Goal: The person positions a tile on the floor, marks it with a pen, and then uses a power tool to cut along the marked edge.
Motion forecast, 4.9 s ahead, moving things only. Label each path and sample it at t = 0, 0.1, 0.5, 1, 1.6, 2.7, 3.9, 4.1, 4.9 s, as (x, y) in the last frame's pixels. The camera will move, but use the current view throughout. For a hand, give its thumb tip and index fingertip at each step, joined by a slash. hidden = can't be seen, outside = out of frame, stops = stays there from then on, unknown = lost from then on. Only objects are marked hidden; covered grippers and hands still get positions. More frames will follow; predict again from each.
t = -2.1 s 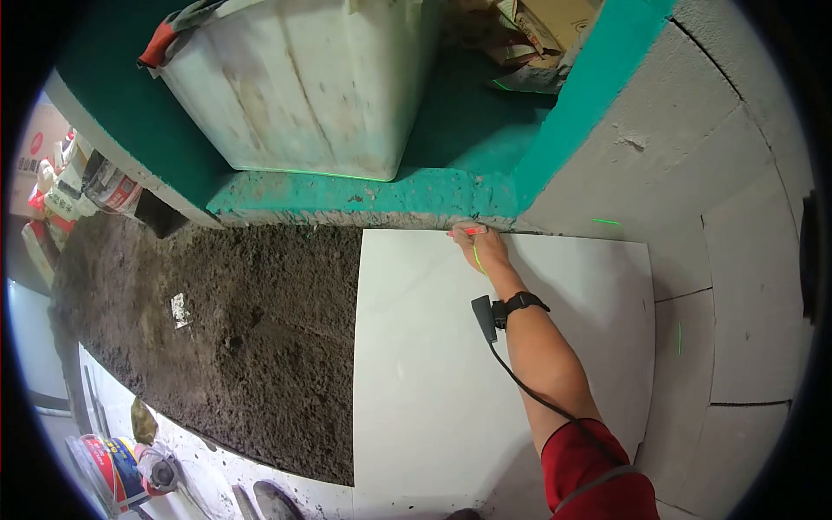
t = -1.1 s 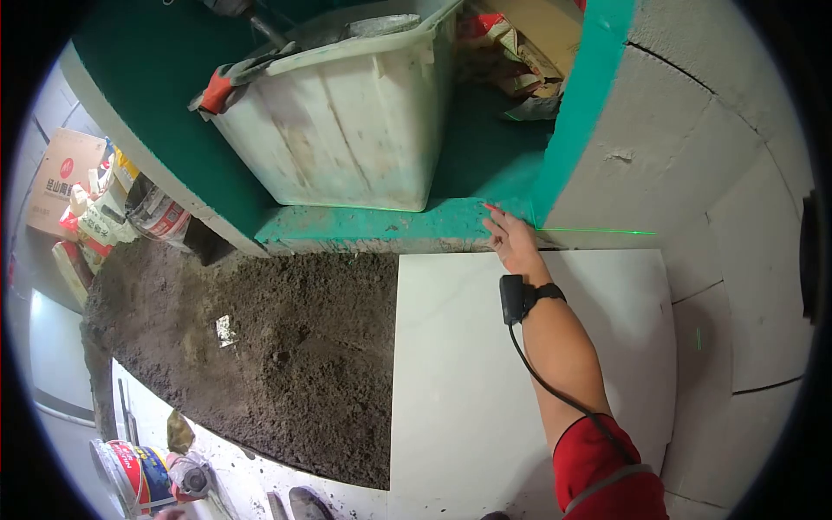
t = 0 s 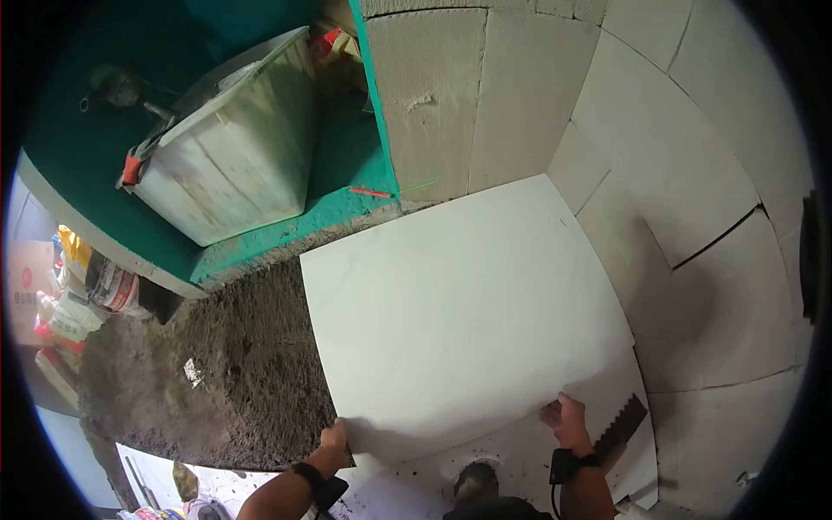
large white tile: (468, 318) (468, 321) (468, 322) (472, 322) (422, 417) hidden hidden hidden (145, 498)
left hand: (342, 419)/(343, 428) (341, 419)/(344, 429) (335, 419)/(342, 429) (295, 389)/(306, 405) (166, 428)/(179, 444) unknown
right hand: (561, 394)/(553, 398) (563, 392)/(554, 394) (594, 366)/(582, 364) (645, 325)/(631, 320) unknown

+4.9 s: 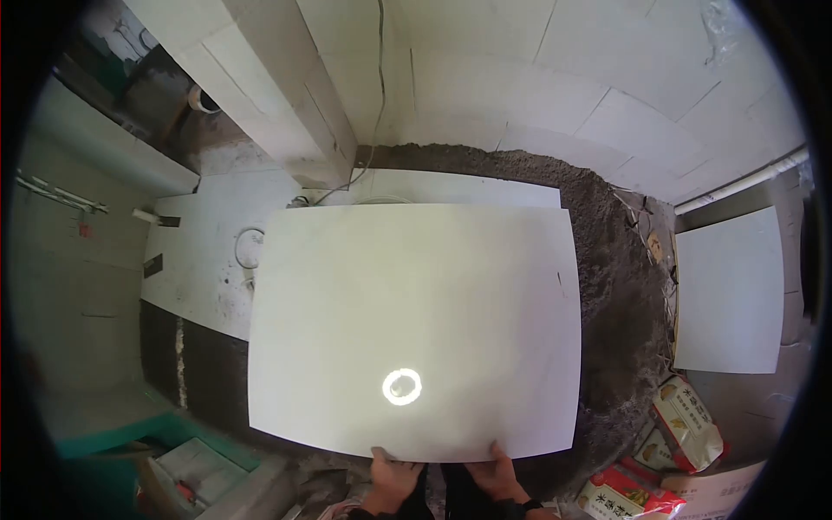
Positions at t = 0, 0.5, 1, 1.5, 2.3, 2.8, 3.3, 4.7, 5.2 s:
large white tile: (416, 328) (406, 328) (393, 322) (386, 315) (386, 320) (397, 323) (389, 292) hidden hidden
left hand: (372, 446)/(397, 439) (344, 432)/(369, 423) (332, 432)/(349, 423) (309, 419)/(328, 415) (298, 415)/(310, 410) (294, 376)/(303, 376) (283, 285)/(288, 286) unknown
right hand: (494, 443)/(481, 434) (545, 397)/(546, 395) (554, 304)/(544, 308) (539, 321)/(530, 335) (486, 264)/(499, 273) (539, 342)/(543, 353) (522, 352)/(515, 367) unknown

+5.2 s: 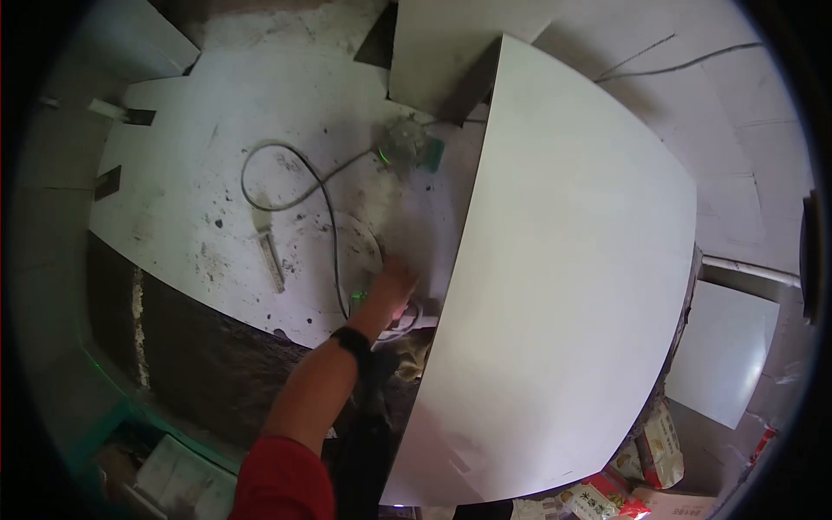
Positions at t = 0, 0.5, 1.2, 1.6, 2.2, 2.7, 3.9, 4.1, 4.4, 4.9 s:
grey power cord: (320, 185) (320, 185) (320, 185) (223, 243) (233, 238) (365, 75) (741, 163) (708, 181) (591, 207) (509, 187)

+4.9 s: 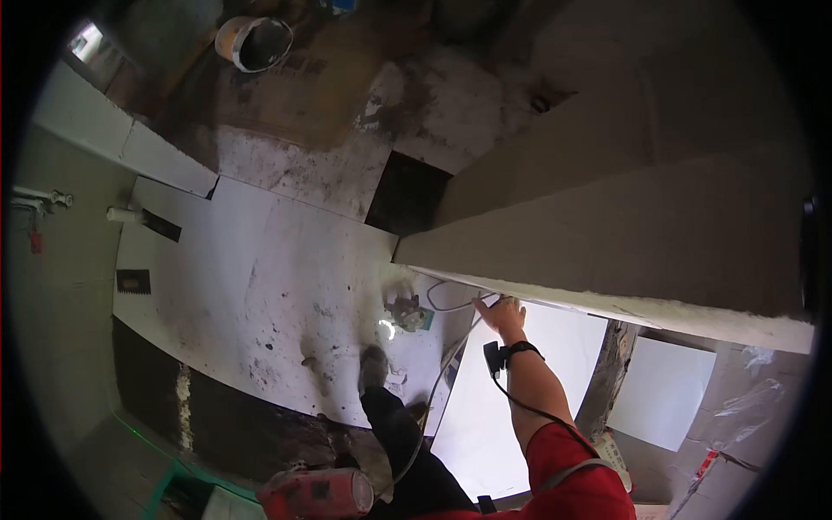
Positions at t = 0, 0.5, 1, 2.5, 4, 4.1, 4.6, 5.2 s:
red and grey power tile cutter: (315, 494) (301, 485) (301, 480) outside outside outside (609, 494) (610, 482)
grey power cord: (474, 318) (474, 318) (470, 319) outside (607, 475) (595, 453) (581, 417) (581, 417)
left hand: (297, 503)/(285, 484) (294, 496)/(278, 472) (290, 492)/(269, 462) outside outside outside (604, 507)/(610, 494) (584, 502)/(590, 490)
right hand: (476, 303)/(505, 285) (477, 303)/(501, 287) (476, 294)/(479, 299) outside (649, 481)/(650, 474) (620, 477)/(622, 471) (625, 495)/(619, 494) (623, 472)/(614, 472)

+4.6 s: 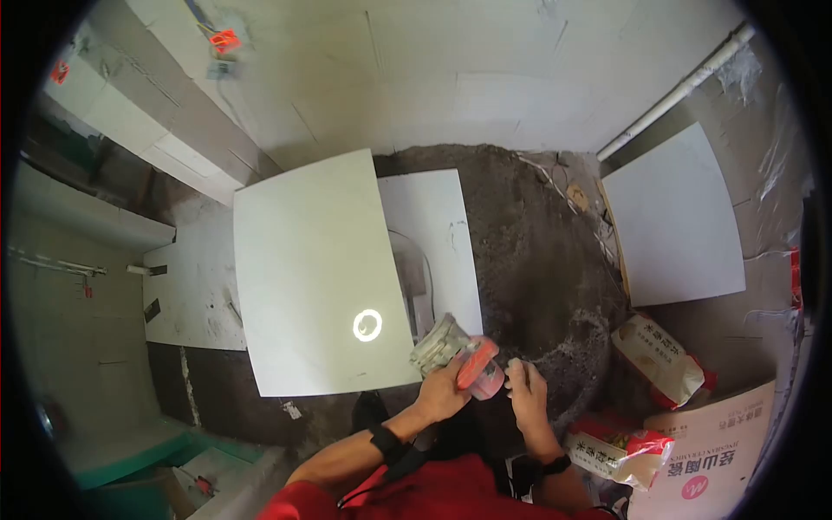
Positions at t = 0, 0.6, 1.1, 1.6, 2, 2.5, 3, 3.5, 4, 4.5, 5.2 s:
red and grey power tile cutter: (460, 359) (522, 353) (474, 300) (395, 214) (379, 182) (376, 180) (375, 181) (376, 181) (376, 186) (378, 193) (377, 197)
left hand: (467, 391)/(468, 362) (435, 385)/(437, 359) (294, 317)/(284, 285) (296, 302)/(284, 265) (296, 303)/(284, 267) (296, 302)/(285, 266) (295, 302)/(285, 267) (295, 301)/(286, 266) (294, 301)/(285, 265) (295, 305)/(283, 275) (306, 379)/(316, 381)
right hand: (513, 363)/(509, 364) (540, 328)/(526, 333) (487, 281)/(483, 283) (415, 199)/(409, 203) (393, 166)/(387, 169) (388, 163)/(384, 164) (388, 166)/(383, 166) (390, 168)/(385, 168) (393, 172)/(388, 177) (394, 176)/(390, 185) (389, 179)/(383, 182)

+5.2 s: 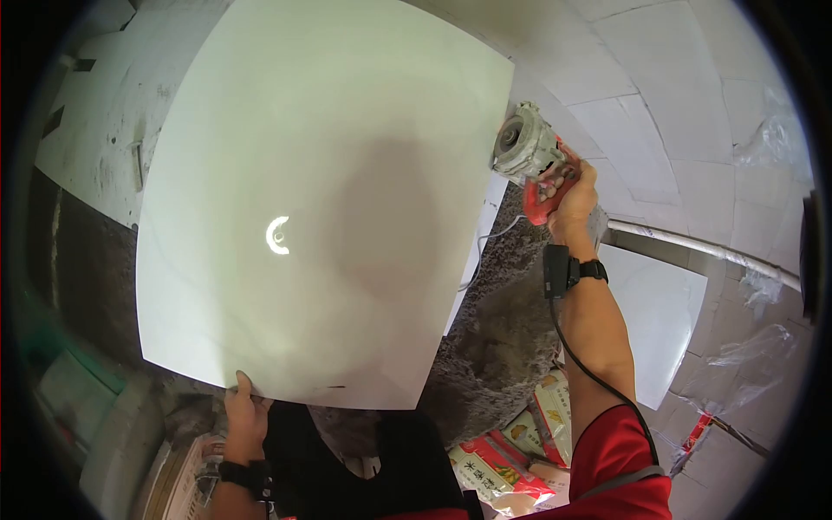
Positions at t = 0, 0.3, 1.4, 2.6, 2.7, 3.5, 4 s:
large white tile: (318, 201) (316, 209) (317, 208) (312, 214) (309, 216) (307, 221) (307, 231)
red and grey power tile cutter: (534, 157) (532, 160) (529, 179) (523, 215) (521, 215) (515, 228) (517, 236)
left hand: (239, 370)/(249, 367) (238, 368)/(249, 370) (237, 367)/(250, 369) (242, 367)/(250, 367) (241, 367)/(248, 362) (242, 373)/(257, 362) (250, 377)/(265, 362)
right hand: (583, 161)/(563, 150) (581, 165)/(560, 155) (580, 183)/(560, 183) (577, 219)/(557, 224) (578, 221)/(557, 223) (569, 239)/(550, 235) (571, 248)/(551, 240)

